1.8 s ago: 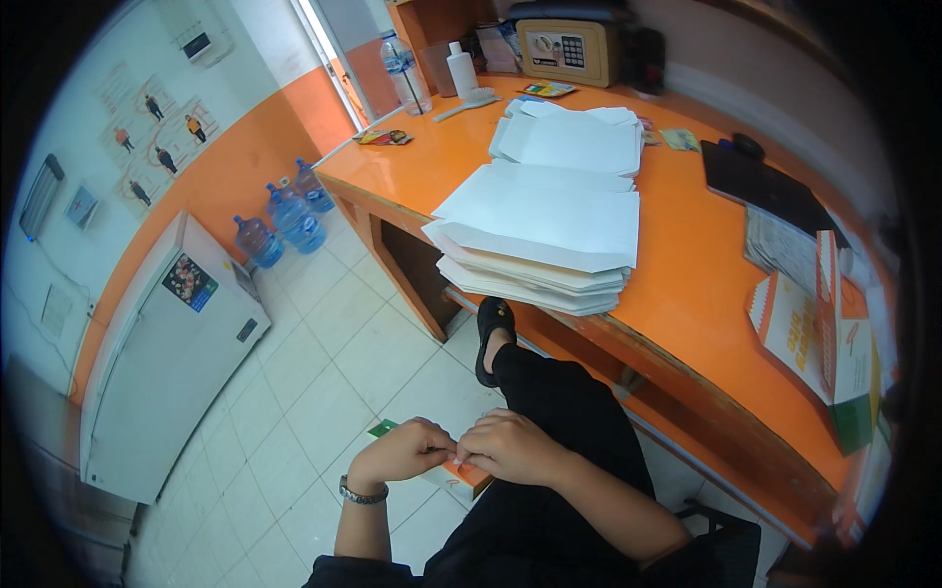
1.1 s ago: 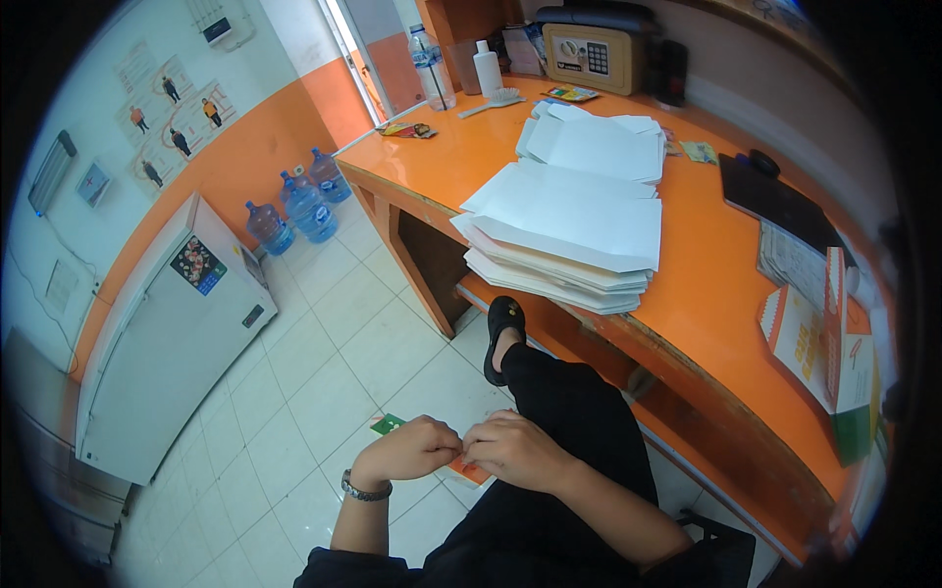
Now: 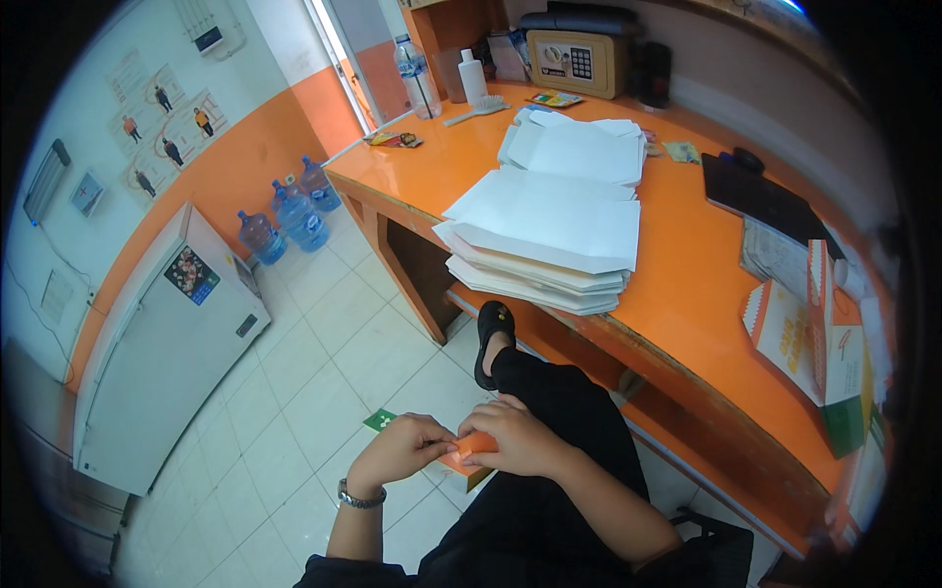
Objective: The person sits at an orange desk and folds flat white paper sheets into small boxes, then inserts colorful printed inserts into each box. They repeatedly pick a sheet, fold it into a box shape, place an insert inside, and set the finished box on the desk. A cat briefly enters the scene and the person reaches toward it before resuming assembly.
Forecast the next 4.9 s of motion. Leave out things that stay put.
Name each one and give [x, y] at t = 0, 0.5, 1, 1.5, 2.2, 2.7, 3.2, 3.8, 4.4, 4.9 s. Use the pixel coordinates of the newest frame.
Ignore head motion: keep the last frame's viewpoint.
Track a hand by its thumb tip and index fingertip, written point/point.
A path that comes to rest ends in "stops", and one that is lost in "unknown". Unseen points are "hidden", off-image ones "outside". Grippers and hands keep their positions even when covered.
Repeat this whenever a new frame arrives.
printed orange, green and yellow paper box: [462, 456] [436, 426] [454, 454] [447, 429] stops
left hand: [452, 446]/[452, 443] [469, 431]/[463, 419] [469, 420]/[462, 413] [455, 419]/[463, 414] [451, 415]/[462, 411] [453, 414]/[464, 412] [455, 419]/[458, 408] [456, 422]/[458, 412] [446, 417]/[454, 414] [447, 416]/[457, 410]
right hand: [468, 463]/[461, 434] [456, 428]/[459, 396] [473, 405]/[471, 403] [467, 414]/[470, 411] [469, 411]/[478, 410] [471, 411]/[479, 411] [469, 416]/[477, 414] [470, 420]/[481, 417] [461, 422]/[459, 411] [466, 420]/[467, 411]

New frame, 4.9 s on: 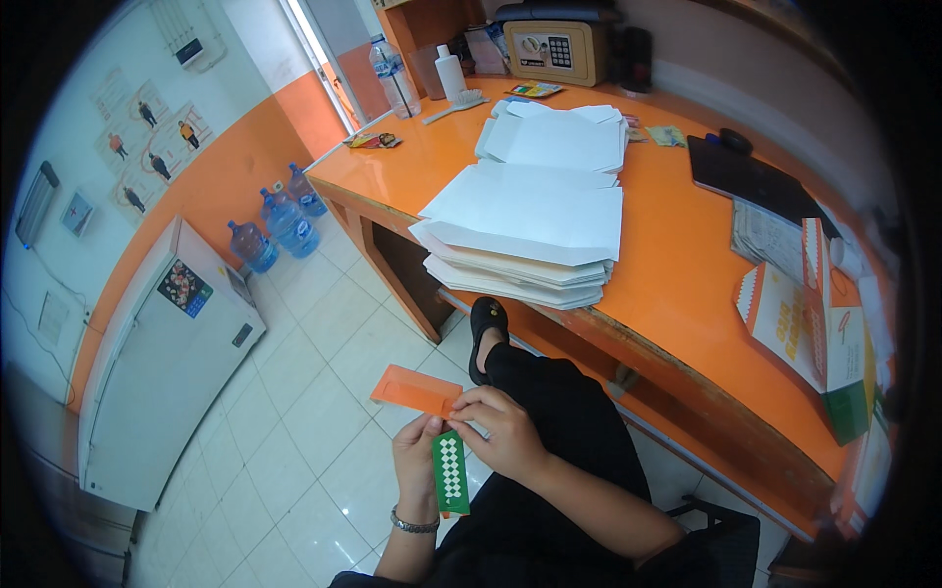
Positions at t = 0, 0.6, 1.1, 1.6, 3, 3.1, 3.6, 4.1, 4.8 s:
printed orange, green and yellow paper box: [440, 431] [446, 443] [442, 434] [442, 421] [424, 403] [419, 408] [411, 407] [478, 422] [852, 402]
left hand: [437, 417]/[448, 410] [452, 422]/[447, 410] [450, 427]/[447, 417] [440, 421]/[444, 407] [376, 434]/[356, 391] [380, 439]/[367, 395] [373, 437]/[379, 381] [487, 450]/[488, 411] [850, 423]/[858, 358]
right hand: [456, 421]/[457, 412] [457, 417]/[460, 406] [456, 422]/[458, 415] [452, 427]/[449, 415] [463, 401]/[483, 343] [459, 406]/[472, 351] [450, 406]/[466, 365] [475, 390]/[457, 377] unknown

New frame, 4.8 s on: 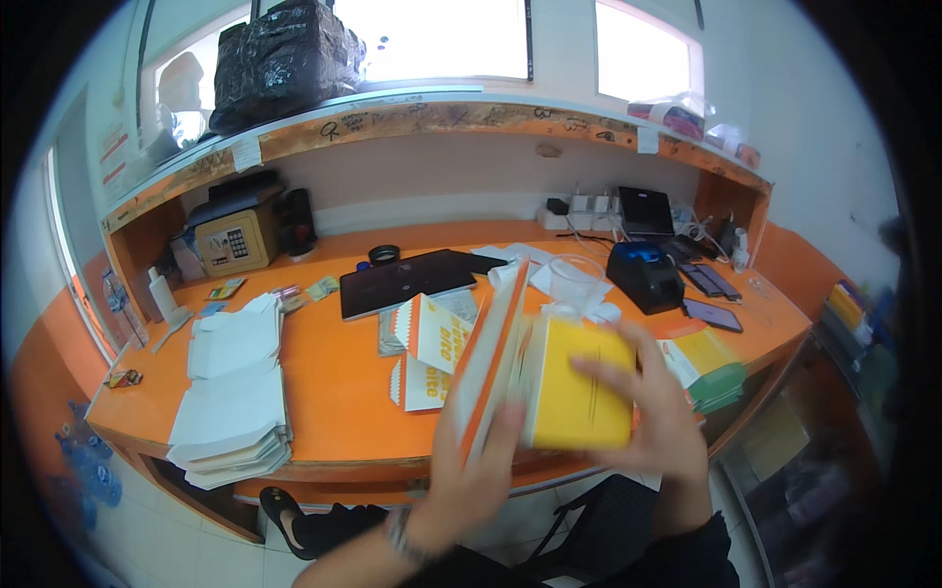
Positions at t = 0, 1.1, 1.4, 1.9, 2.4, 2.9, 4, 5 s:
printed orange, green and yellow paper box: [542, 375] [476, 345] stops
stack of flat white box sheets: [233, 391] [233, 391] [239, 385] [238, 389] [237, 391] [236, 390] [238, 532] [416, 581]
left hand: [506, 405]/[488, 361] [240, 472]/[234, 429] [246, 484]/[229, 429] [245, 468]/[239, 427] [238, 464]/[239, 426] [236, 472]/[238, 425] outside outside
right hand: [578, 445]/[569, 365] [544, 404]/[544, 334] outside outside outside outside [356, 492]/[315, 511] [482, 541]/[480, 530]

